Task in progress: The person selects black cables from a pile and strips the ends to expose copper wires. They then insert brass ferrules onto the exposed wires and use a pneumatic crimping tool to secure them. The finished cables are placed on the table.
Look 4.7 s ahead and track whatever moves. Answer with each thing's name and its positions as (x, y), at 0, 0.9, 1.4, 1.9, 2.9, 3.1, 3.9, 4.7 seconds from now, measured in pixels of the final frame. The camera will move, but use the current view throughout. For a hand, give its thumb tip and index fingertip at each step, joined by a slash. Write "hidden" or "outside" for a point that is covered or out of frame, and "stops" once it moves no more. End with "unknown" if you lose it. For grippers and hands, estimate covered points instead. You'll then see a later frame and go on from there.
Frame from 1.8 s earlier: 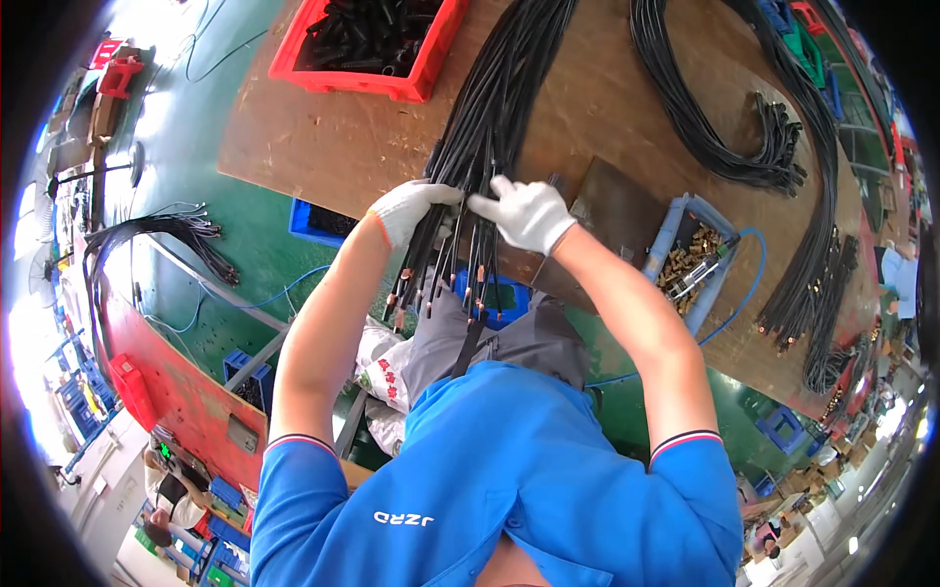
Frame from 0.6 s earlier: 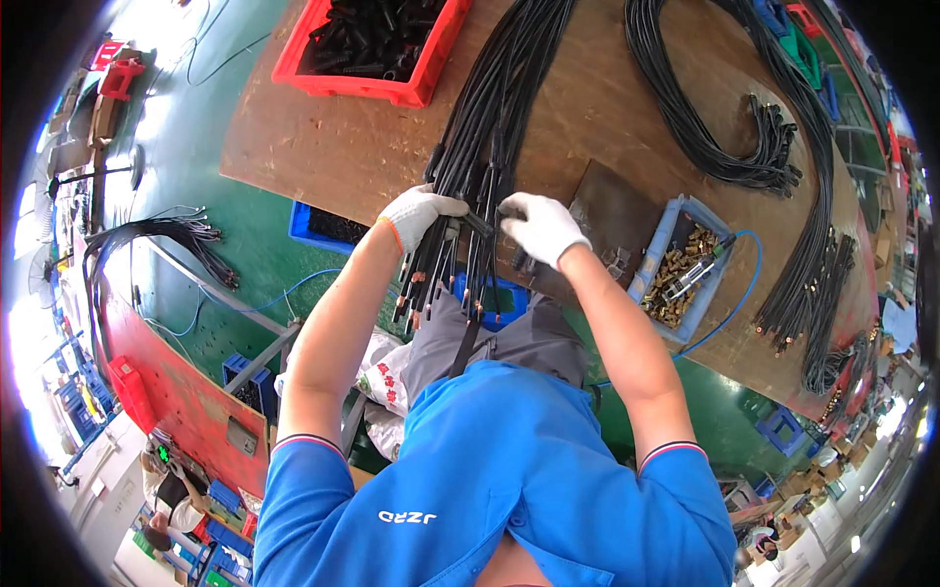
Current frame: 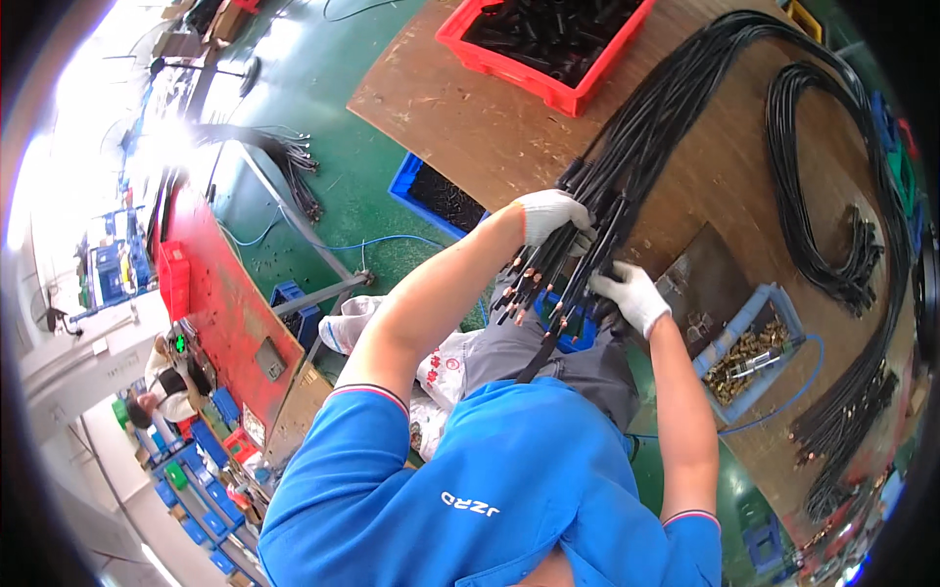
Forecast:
bundle of black cables with copper ends: (634, 158) (614, 181) (614, 180) (613, 180) (620, 155) (621, 158) (617, 168) (613, 182)
handful of black rubber sleeves: (605, 301) (573, 377) (574, 381) (573, 377) (617, 213) (606, 227) (585, 312) (574, 375)
left hand: (587, 225)/(594, 230) (596, 233)/(594, 227) (597, 236)/(595, 225) (594, 238)/(591, 229) (569, 203)/(569, 216) (577, 204)/(579, 214) (581, 212)/(581, 219) (601, 233)/(596, 231)
right hand: (593, 281)/(591, 280) (556, 367)/(559, 356) (553, 371)/(559, 362) (549, 353)/(550, 361) (617, 173)/(612, 170) (611, 194)/(610, 186) (572, 283)/(571, 274) (563, 356)/(565, 342)

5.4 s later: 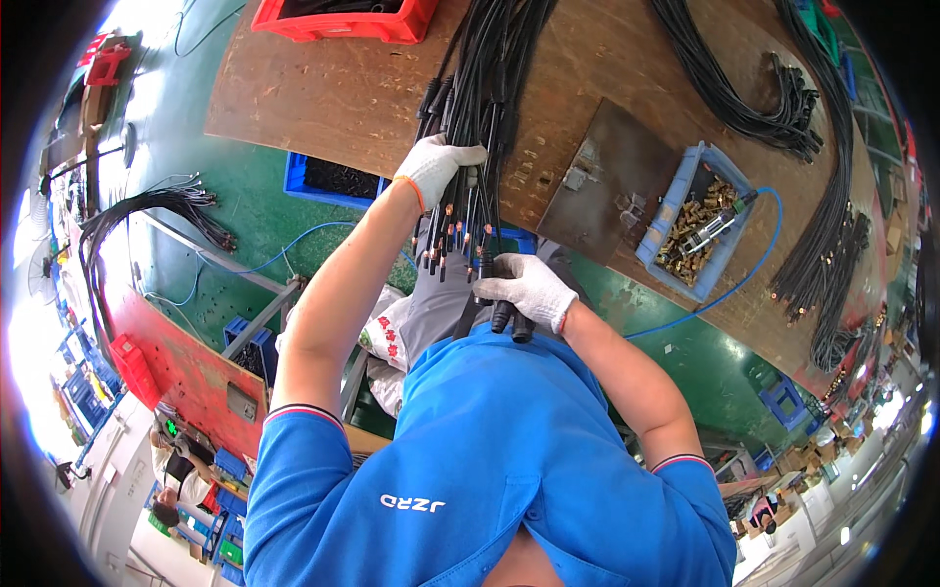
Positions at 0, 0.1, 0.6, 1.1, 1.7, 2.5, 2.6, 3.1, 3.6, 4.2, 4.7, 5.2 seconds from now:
bundle of black cables with copper ends: (480, 91) (480, 90) (480, 87) (482, 77) (480, 78) (478, 87) (480, 85) (480, 82) (479, 66) (482, 75) (481, 82) (480, 83)
handful of black rubber sleeves: (507, 311) (503, 312) (495, 269) (483, 154) (488, 182) (494, 269) (494, 268) (481, 194) (482, 135) (476, 184) (516, 249) (493, 254)
left hand: (486, 151)/(478, 149) (484, 152)/(477, 151) (480, 149)/(474, 152) (445, 131)/(442, 153) (453, 134)/(457, 147) (473, 148)/(467, 148) (475, 149)/(468, 148) (464, 141)/(458, 150) (452, 132)/(455, 148) (457, 135)/(470, 141) (478, 144)/(478, 150) (482, 147)/(482, 150)
right hand: (476, 289)/(479, 282) (471, 286)/(473, 281) (477, 258)/(483, 243) (467, 118)/(467, 124) (475, 140)/(468, 152) (477, 278)/(478, 256) (475, 280)/(474, 260) (459, 181)/(459, 184) (481, 83)/(483, 93) (492, 131)/(490, 132) (493, 242)/(490, 232) (476, 261)/(476, 251)

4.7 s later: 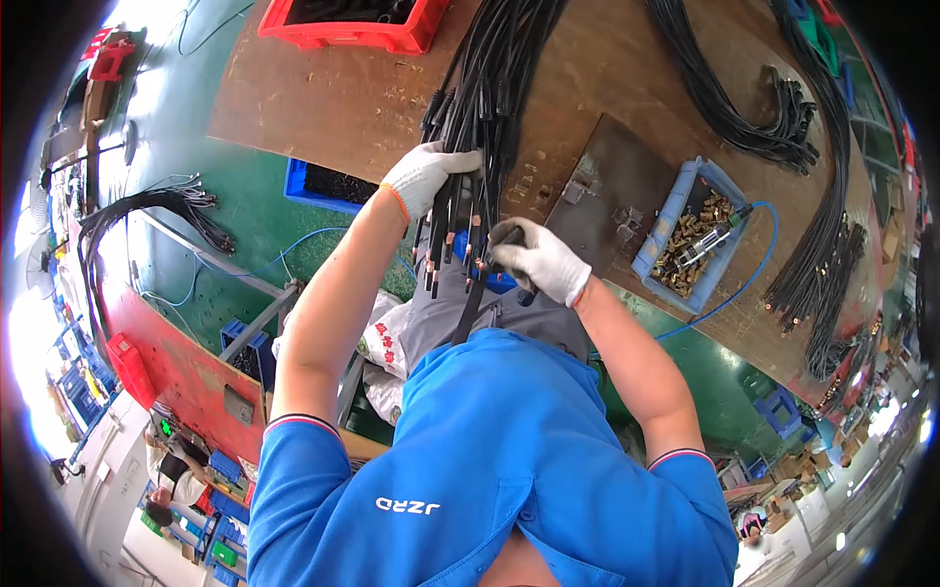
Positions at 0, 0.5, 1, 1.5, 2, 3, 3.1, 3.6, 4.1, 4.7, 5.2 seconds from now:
bundle of black cables with copper ends: (485, 95) (484, 96) (485, 89) (479, 79) (487, 87) (485, 88) (483, 91) (485, 90) (485, 86) (488, 66) (484, 77)
handful of black rubber sleeves: (515, 261) (493, 266) (485, 195) (493, 143) (481, 164) (490, 275) (492, 282) (491, 298) (452, 289) hidden hidden
left hand: (480, 157)/(480, 162) (485, 160)/(484, 163) (470, 152)/(468, 166) (464, 139)/(469, 155) (458, 138)/(474, 150) (473, 145)/(471, 153) (473, 145)/(471, 151) (473, 147)/(470, 152) (463, 152)/(459, 156) (440, 144)/(441, 160) (431, 144)/(444, 159)
right hand: (493, 254)/(490, 244) (476, 272)/(476, 262) (469, 176)/(474, 173) (502, 69)/(500, 82) (485, 146)/(495, 135) (477, 296)/(470, 268) (480, 304)/(474, 274) (481, 312)/(474, 289) (435, 279)/(434, 276) (484, 110)/(506, 102) (415, 9)/outside

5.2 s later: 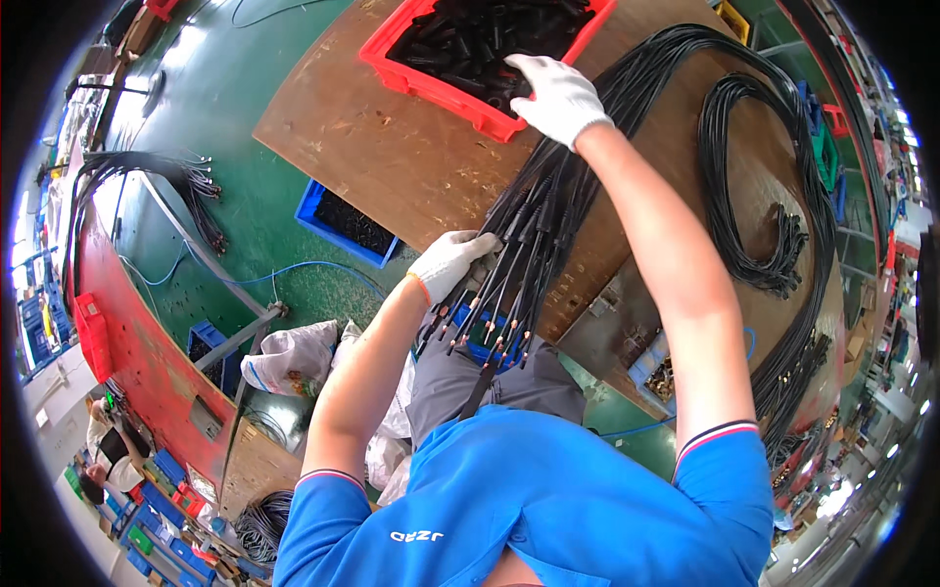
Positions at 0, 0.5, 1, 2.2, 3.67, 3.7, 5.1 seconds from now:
bundle of black cables with copper ends: (558, 188) (549, 191) (552, 181) (565, 180) (555, 211) stops
handful of black rubber sleeves: hidden hidden (501, 54) (540, 261) (555, 383) (555, 383) (576, 330)
left hand: (494, 238)/(498, 253) (477, 230)/(491, 257) (481, 238)/(489, 248) (501, 241)/(516, 260) (543, 269)/(535, 278) stops
right hand: (519, 98)/(514, 57) (518, 77)/(499, 65) (499, 75)/(511, 47) (513, 269)/(521, 252) (539, 402)/(542, 382) (539, 403)/(541, 383) (555, 335)/(560, 310)

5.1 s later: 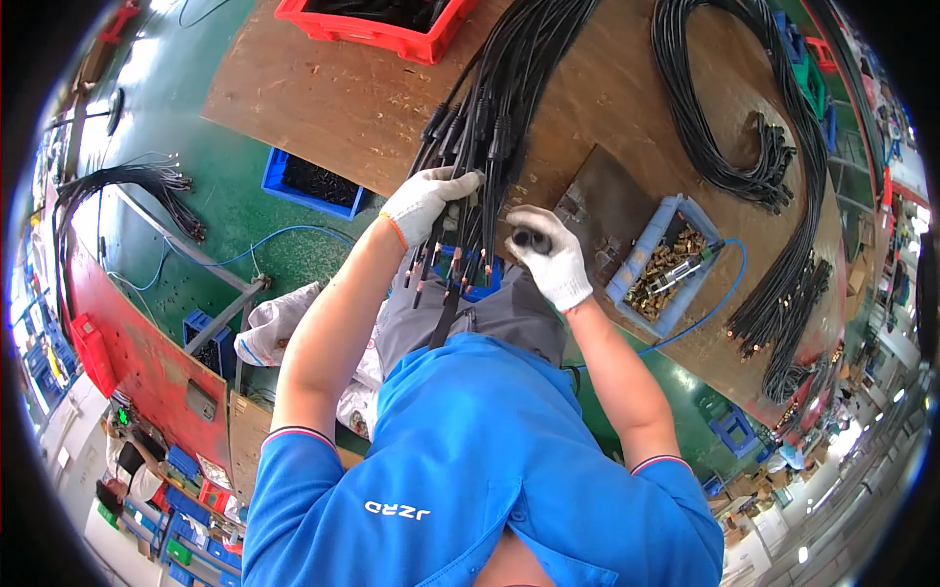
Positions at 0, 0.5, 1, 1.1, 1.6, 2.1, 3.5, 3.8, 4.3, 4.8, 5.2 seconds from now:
bundle of black cables with copper ends: (485, 114) (489, 115) (485, 114) (486, 112) (478, 98) (481, 109) (484, 104) (480, 106) (475, 123) (458, 153) (471, 131)
handful of black rubber sleeves: (530, 241) (520, 315) (507, 287) (500, 260) (482, 117) (515, 239) hidden hidden hidden hidden hidden
left hand: (476, 176)/(480, 187) (493, 165)/(498, 177) (497, 178)/(493, 190) (494, 180)/(492, 192) (418, 148)/(436, 165) (470, 156)/(481, 163) (460, 205)/(473, 213) (405, 199)/(391, 187) (468, 197)/(437, 169) (430, 186)/(416, 163) (415, 282)/(412, 271)
right hand: (509, 249)/(509, 220) (507, 326)/(496, 320) (501, 280)/(478, 270) (503, 252)/(472, 241) (478, 125)/(475, 101) (505, 255)/(502, 223) (450, 163)/(453, 165) (517, 114)/(516, 113) (476, 206)/(485, 210) (459, 201)/(472, 192) (468, 182)/(478, 168)

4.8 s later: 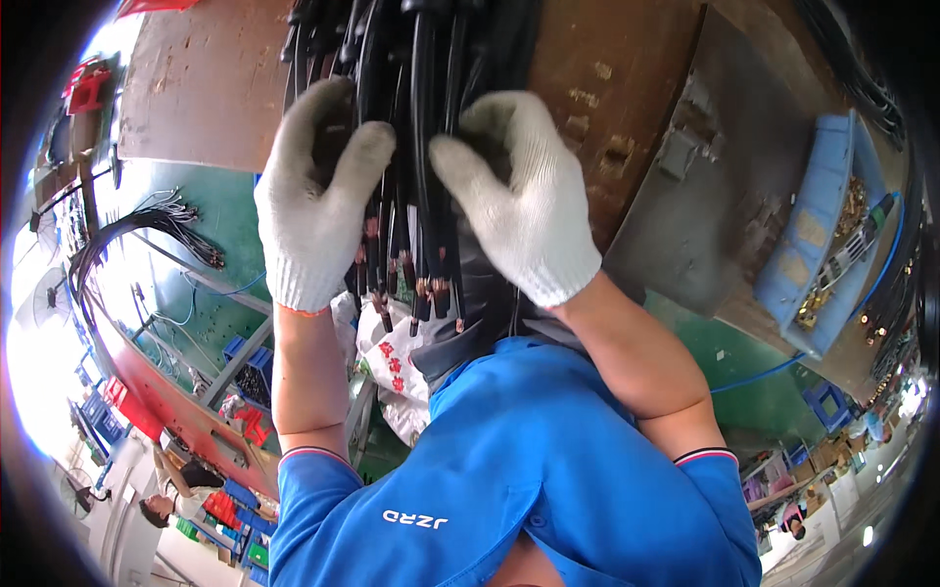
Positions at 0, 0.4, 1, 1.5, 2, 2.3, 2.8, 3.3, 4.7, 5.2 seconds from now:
bundle of black cables with copper ends: (419, 51) outside outside outside outside outside (434, 5) (453, 0) outside outside
left hand: (377, 133)/(348, 100) (406, 320)/(394, 303) (412, 255)/(396, 244) (424, 261)/(412, 256) (419, 261)/(416, 249) (404, 293)/(407, 308) (428, 240)/(397, 231) (402, 228)/(423, 233) (391, 262)/(423, 248) (456, 230)/(436, 235)
right hand: (445, 147)/(474, 124) (459, 105)/(475, 74) (414, 112)/(439, 35) (418, 117)/(436, 43) (425, 111)/(435, 34) (422, 122)/(430, 45) (415, 142)/(424, 54) (391, 141)/(399, 62) (425, 155)/(401, 82) (423, 162)/(408, 80)

